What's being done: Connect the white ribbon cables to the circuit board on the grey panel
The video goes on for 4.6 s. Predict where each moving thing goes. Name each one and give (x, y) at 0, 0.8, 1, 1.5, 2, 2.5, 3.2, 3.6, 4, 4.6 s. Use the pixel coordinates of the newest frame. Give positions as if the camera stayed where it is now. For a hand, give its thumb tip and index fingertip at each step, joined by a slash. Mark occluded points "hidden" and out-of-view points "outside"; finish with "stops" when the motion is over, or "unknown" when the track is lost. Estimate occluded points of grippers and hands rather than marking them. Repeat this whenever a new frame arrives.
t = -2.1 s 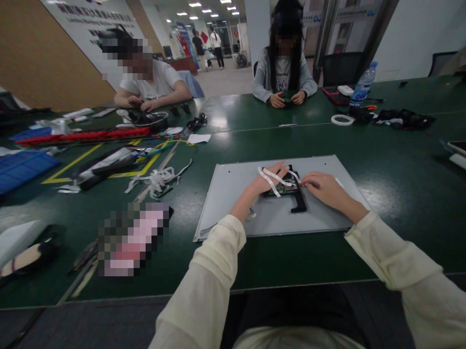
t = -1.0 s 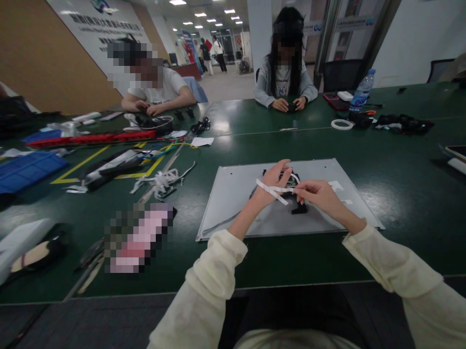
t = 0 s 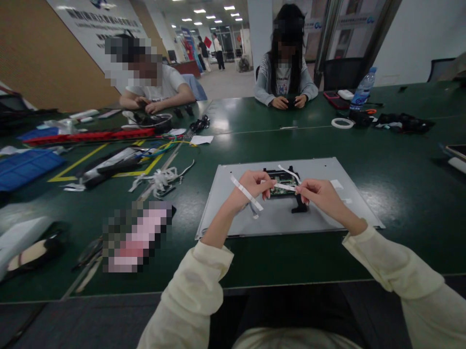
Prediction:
white ribbon strip: (285, 187) (298, 198) (297, 198) (296, 198) (296, 199) (294, 199) (287, 206) stops
white ribbon strip: (247, 193) (274, 211) (275, 209) (278, 210) (280, 211) (275, 213) (261, 201) (248, 194) (261, 164) (259, 183)
left hand: (279, 182)/(272, 190) (296, 198)/(290, 208) (294, 196)/(289, 207) (292, 197)/(288, 204) (292, 201)/(283, 204) (285, 201)/(279, 205) (279, 186)/(275, 197) (271, 179)/(268, 192) (257, 185)/(258, 185) (249, 199)/(258, 188)
right hand: (296, 190)/(300, 197) (304, 191)/(314, 197) (305, 192)/(315, 197) (306, 195)/(315, 199) (309, 195)/(320, 198) (315, 190)/(321, 195) (290, 217)/(283, 203) (273, 207)/(264, 208) (277, 179)/(273, 176) (267, 190)/(262, 188)

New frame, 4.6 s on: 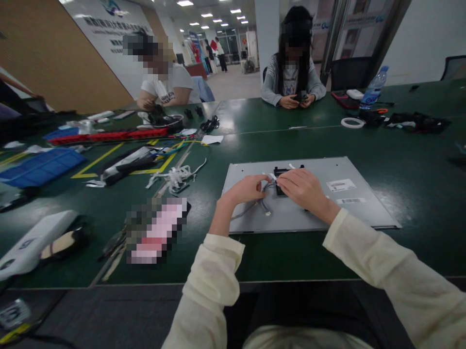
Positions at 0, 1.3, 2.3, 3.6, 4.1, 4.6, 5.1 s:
white ribbon strip: (274, 178) (265, 182) (263, 184) (270, 196) stops
left hand: (263, 195)/(271, 184) (255, 196)/(261, 194) (259, 184)/(263, 183) (280, 180)/(281, 180) (280, 187)/(282, 185) (273, 178)/(269, 181) (250, 167)/(250, 169)
right hand: (282, 186)/(277, 183) (276, 194)/(269, 190) (270, 200)/(262, 193) (288, 187)/(279, 189) (287, 188)/(282, 193) (288, 182)/(280, 188) (274, 237)/(258, 220)

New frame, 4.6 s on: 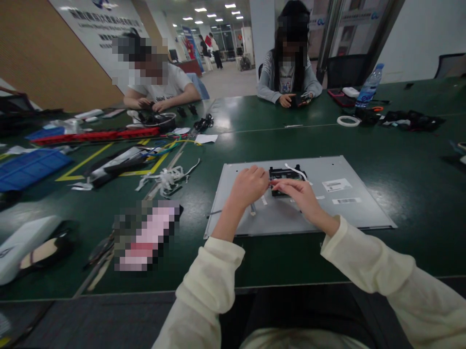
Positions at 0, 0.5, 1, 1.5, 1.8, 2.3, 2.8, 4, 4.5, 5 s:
grey metal panel: (291, 195) (292, 194) (293, 194) (308, 187) (325, 182) (332, 182) (341, 180) (394, 170) stops
circuit board in black frame: (289, 181) (289, 181) (289, 181) (297, 175) (315, 167) (322, 166) (330, 163) (388, 160) (393, 162) (389, 160)
white ribbon strip: (309, 198) (309, 198) (309, 198) (311, 189) (326, 182) (334, 181) (340, 178) (408, 169) (411, 169) hidden
white ribbon strip: (264, 199) (264, 199) (264, 199) (267, 173) (288, 159) (296, 159) (305, 155) (365, 147) stops
white ribbon strip: (299, 172) (299, 172) (299, 172) (309, 168) (329, 163) (339, 163) (347, 161) (398, 151) stops
left hand: (267, 181)/(264, 183) (244, 169)/(244, 171) (245, 172)/(244, 174) (244, 173)/(244, 173) (246, 176)/(246, 177) (250, 177)/(249, 179) (253, 180)/(252, 184) (251, 182)/(257, 182) stops
right hand: (282, 185)/(274, 191) (269, 242)/(252, 225) (267, 238)/(253, 219) (267, 214)/(258, 198) (277, 190)/(274, 177) (289, 195)/(277, 186) (298, 181)/(286, 176) (340, 159)/(336, 153) (351, 153)/(351, 144) (404, 151)/(419, 141)

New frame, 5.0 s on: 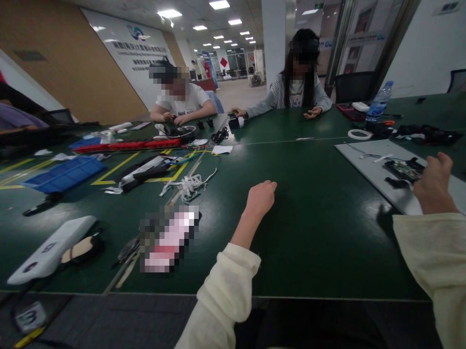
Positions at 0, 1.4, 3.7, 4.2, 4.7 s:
right hand: (424, 163)/(440, 153) (428, 171)/(442, 163) unknown

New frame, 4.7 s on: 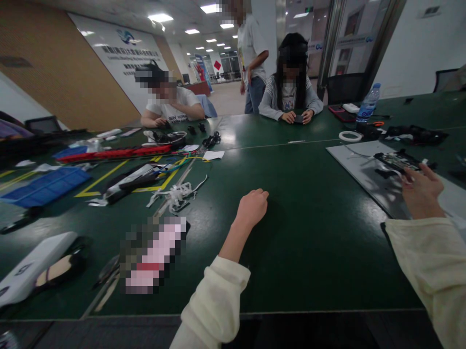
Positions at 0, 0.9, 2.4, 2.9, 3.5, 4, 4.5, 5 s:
circuit board in black frame: hidden (313, 180) (292, 207) (292, 208) (290, 200) (291, 205) stops
white ribbon strip: hidden (325, 197) (311, 223) stops
white ribbon strip: (370, 160) (370, 160) hidden hidden (255, 211) (264, 219) stops
white ribbon strip: hidden (323, 170) (297, 195) stops
left hand: (264, 198)/(268, 200) (265, 188)/(267, 181) (278, 199)/(276, 190) (278, 200)/(276, 191) (281, 206)/(280, 193) (284, 214)/(288, 197) (287, 221)/(292, 202) (287, 220)/(292, 201)

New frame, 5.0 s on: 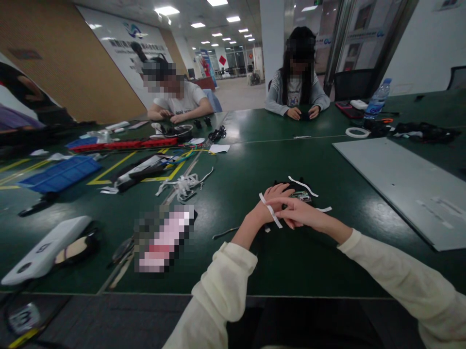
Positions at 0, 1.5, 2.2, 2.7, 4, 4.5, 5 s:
grey metal panel: (412, 181) (412, 181) (412, 181) (413, 180) (368, 192) (321, 202) (314, 199)
circuit board in black frame: (297, 195) (298, 197) (296, 198) (299, 193) (294, 174) (305, 182) (306, 191)
white ribbon strip: (323, 209) (323, 209) (323, 209) (323, 209) (315, 184) (323, 193) (321, 200)
white ribbon strip: (304, 185) (304, 185) (304, 185) (304, 185) (304, 158) (312, 166) (313, 176)
left hand: (291, 211)/(296, 193) (294, 219)/(298, 194) (298, 210)/(299, 191) (300, 204)/(298, 186) (293, 189)/(297, 170) (303, 193)/(307, 175) (304, 199)/(309, 185)
right hand: (276, 216)/(266, 205) (277, 220)/(266, 203) (292, 189)/(287, 173) (370, 172)/(377, 171) (325, 199)/(324, 185) (316, 240)/(300, 218) (368, 202)/(355, 192)

